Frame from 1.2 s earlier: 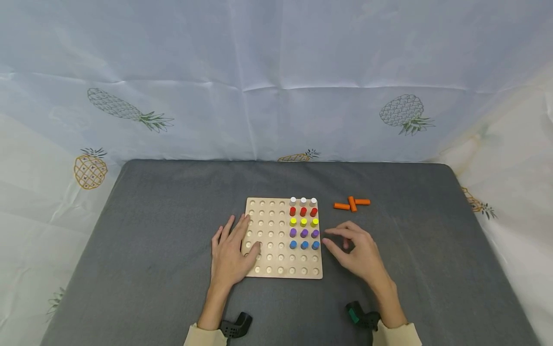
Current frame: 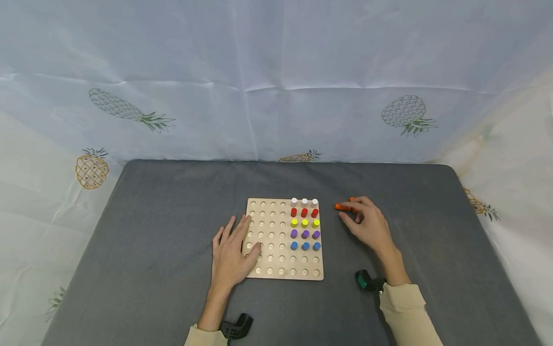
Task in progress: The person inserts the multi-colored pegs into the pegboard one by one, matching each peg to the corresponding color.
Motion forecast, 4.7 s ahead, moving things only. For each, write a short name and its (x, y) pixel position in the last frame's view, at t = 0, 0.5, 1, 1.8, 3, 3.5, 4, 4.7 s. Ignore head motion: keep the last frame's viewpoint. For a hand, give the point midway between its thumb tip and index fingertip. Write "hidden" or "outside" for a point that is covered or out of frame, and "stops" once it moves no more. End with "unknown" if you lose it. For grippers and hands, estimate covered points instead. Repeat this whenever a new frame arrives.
orange cylindrical peg: (342, 207) (342, 209) (343, 213) (344, 219) (328, 240) (323, 246) (314, 252) (300, 256)
right hand: (342, 212) (340, 211) (339, 213) (341, 221) (327, 246) (322, 252) (313, 260) (298, 264)

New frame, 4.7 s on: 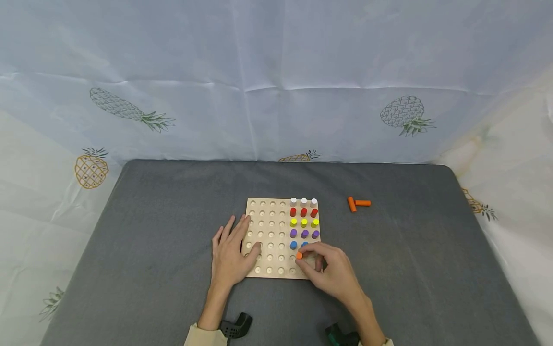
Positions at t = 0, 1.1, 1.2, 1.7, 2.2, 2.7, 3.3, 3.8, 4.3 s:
right hand: (298, 264) (293, 264) (294, 263) (317, 242) (343, 216) (351, 208) (353, 200) (352, 202) (352, 207)

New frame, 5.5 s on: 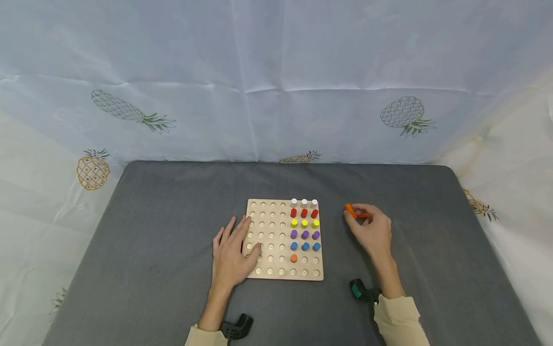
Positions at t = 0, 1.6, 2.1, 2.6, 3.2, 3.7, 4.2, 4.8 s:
orange cylindrical peg: (352, 210) (322, 249) (309, 260) stops
right hand: (351, 212) (321, 256) (307, 267) (304, 266) (305, 266) (313, 263) (329, 249) (340, 235)

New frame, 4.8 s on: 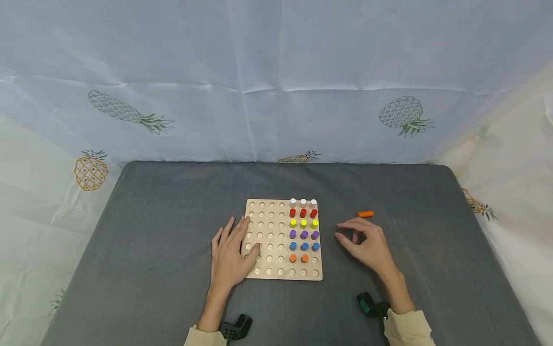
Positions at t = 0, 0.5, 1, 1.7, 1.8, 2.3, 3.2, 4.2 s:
orange cylindrical peg: (365, 214) (365, 214) (365, 214) (365, 216) (365, 217) (364, 218) (352, 226) hidden
right hand: (339, 235) (352, 224) (360, 220) (361, 218) (361, 219) (361, 221) (351, 231) unknown

